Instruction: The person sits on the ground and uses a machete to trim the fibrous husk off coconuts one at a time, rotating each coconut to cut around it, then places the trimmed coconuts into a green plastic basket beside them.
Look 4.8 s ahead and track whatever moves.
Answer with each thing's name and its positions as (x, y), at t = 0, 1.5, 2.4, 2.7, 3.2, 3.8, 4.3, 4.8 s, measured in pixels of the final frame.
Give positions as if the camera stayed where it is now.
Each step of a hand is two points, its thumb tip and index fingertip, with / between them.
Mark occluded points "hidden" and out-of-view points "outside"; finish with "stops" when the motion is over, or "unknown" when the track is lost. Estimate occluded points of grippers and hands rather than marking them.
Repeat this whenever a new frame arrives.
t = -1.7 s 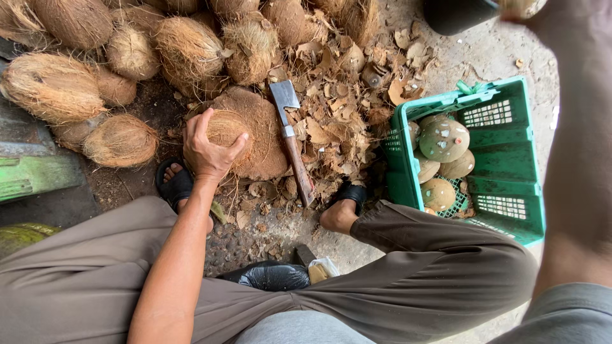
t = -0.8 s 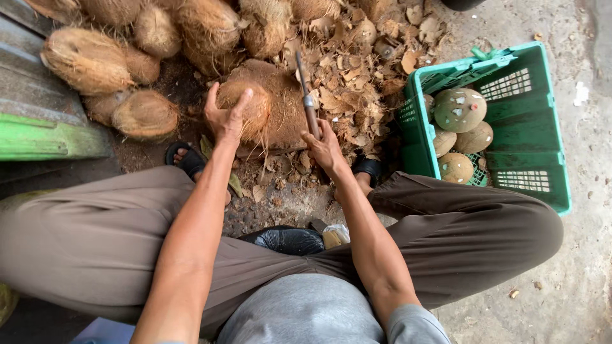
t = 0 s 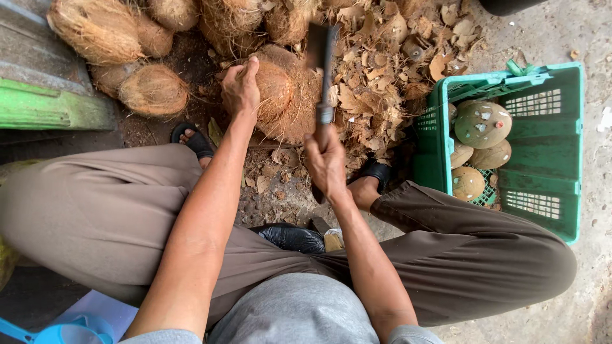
machete with wooden handle: (324, 111) (327, 102) (306, 120) (305, 125) (315, 108) (311, 115) (304, 126) (303, 122)
right hand: (310, 133)/(317, 136) (305, 134)/(312, 143) (297, 140)/(303, 153) (296, 143)/(298, 154) (298, 140)/(304, 150) (295, 143)/(300, 153) (295, 147)/(300, 155) (298, 143)/(308, 148)

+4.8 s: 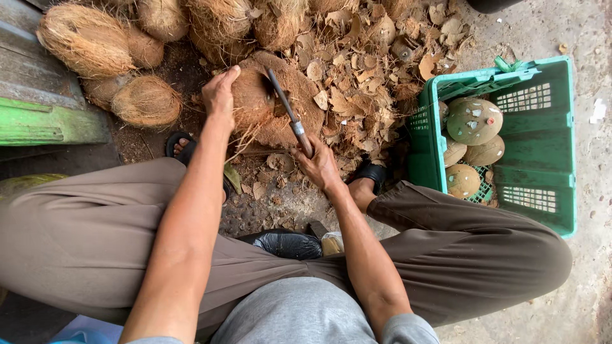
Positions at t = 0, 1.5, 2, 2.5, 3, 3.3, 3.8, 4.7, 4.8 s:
machete with wooden handle: (296, 126) (295, 114) (303, 124) (311, 133) (324, 112) (310, 119) (297, 123) (304, 136) (299, 136)
brown fibrous coconut: (243, 97) (252, 96) (256, 99) (249, 104) (253, 102) (254, 101) (258, 102) (253, 108) (250, 108)
left hand: (238, 67)/(237, 80) (242, 62)/(245, 84) (249, 63)/(250, 76) (245, 70)/(248, 73) (241, 72)/(246, 85) (241, 73)/(246, 84) (244, 71)/(249, 84) (239, 80)/(244, 89) (237, 79)/(239, 87)
right hand: (292, 147)/(303, 152) (287, 139)/(292, 148) (294, 139)/(300, 153) (301, 156)/(307, 164) (299, 138)/(304, 153) (293, 145)/(299, 158) (291, 147)/(297, 159) stops

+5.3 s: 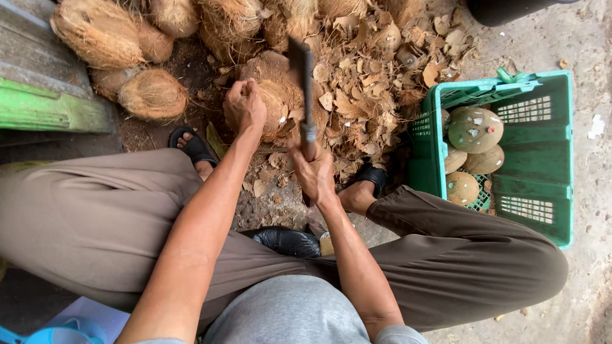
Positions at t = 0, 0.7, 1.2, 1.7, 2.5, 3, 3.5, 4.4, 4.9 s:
machete with wooden handle: (308, 127) (307, 138) (323, 121) (327, 128) (302, 129) (327, 125) (304, 135) (298, 138) (314, 134)
left hand: (248, 77)/(252, 88) (250, 79)/(252, 93) (271, 88)/(259, 82) (255, 73)/(256, 81) (264, 76)/(262, 85) (261, 80)/(261, 87) (257, 77)/(254, 81) (257, 79)/(253, 82) (255, 74)/(250, 80)
right hand: (290, 147)/(293, 159) (299, 149)/(303, 160) (303, 143)/(308, 148) (307, 140)/(308, 152) (304, 150)/(305, 155) (305, 142)/(311, 158) (294, 148)/(299, 161) (294, 147)/(298, 161) (302, 150)/(306, 160)

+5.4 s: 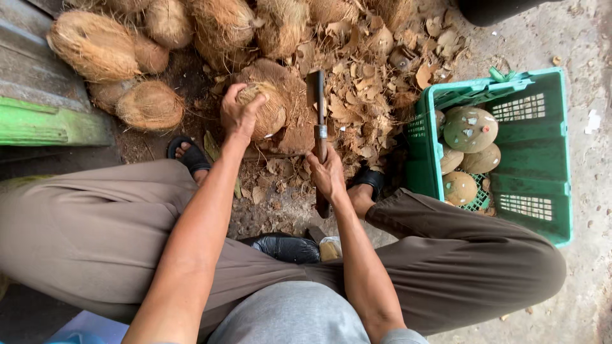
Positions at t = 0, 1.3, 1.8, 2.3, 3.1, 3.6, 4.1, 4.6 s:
machete with wooden handle: (320, 137) (307, 129) (297, 139) (325, 123) (308, 128) (287, 143) (302, 139) (299, 145)
brown fibrous coconut: (256, 110) (255, 110) (248, 109) (250, 111) (248, 110) (246, 112) (248, 112) (239, 111)
left hand: (264, 92)/(250, 86) (245, 80)/(244, 89) (237, 77)/(238, 86) (243, 81)/(240, 85) (243, 81)/(240, 87) (243, 83)/(242, 90) (242, 82)/(241, 87) (234, 76)/(235, 82)
right hand: (310, 150)/(316, 156) (297, 147)/(301, 160) (294, 155)/(294, 165) (301, 147)/(305, 164) (289, 154)/(293, 167) (285, 157)/(287, 165) (288, 152)/(291, 165) (290, 162)/(292, 172)

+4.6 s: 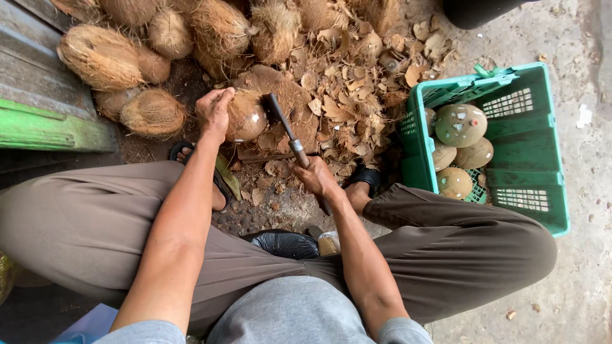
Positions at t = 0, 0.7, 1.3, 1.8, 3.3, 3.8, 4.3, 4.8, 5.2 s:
machete with wooden handle: (296, 147) (319, 125) (321, 135) (299, 141) (301, 144) (307, 143) (319, 128) (312, 142) (310, 132)
brown fibrous coconut: (238, 116) (256, 110) stops
left hand: (232, 83)/(233, 89) (269, 94)/(246, 85) (261, 86)/(250, 84) (261, 80)/(246, 82) (263, 89)/(256, 89) (262, 90)/(253, 88) (262, 88)/(252, 89) (263, 88)/(251, 92) (259, 84)/(248, 87)
right hand: (288, 164)/(291, 173) (301, 148)/(305, 160) (297, 149)/(302, 165) (287, 153)/(292, 167) (288, 154)/(293, 169) (292, 154)/(296, 169) (293, 150)/(298, 167) (293, 150)/(296, 167) (296, 144)/(304, 152)

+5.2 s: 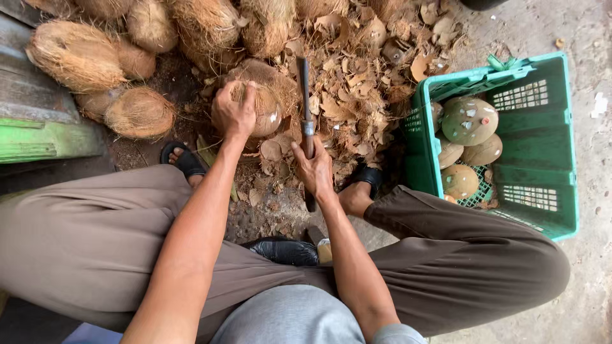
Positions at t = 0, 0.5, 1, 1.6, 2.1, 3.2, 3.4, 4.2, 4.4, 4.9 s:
machete with wooden handle: (308, 129) (296, 141) (300, 131) (293, 141) (292, 146) (300, 133) (314, 129) (298, 137) (298, 130) (286, 136)
left hand: (252, 78)/(240, 80) (252, 80)/(242, 81) (248, 79)/(239, 79) (246, 77)/(237, 78) (238, 82)/(234, 81) (243, 78)/(242, 85) stops
right hand: (293, 143)/(302, 150) (288, 149)/(296, 161) (283, 150)/(288, 162) (283, 155)/(288, 169) (280, 159)/(290, 171) (287, 153)/(294, 166) (291, 149)/(296, 163) (285, 150)/(292, 165) (283, 151)/(290, 164) (289, 152)/(293, 161)

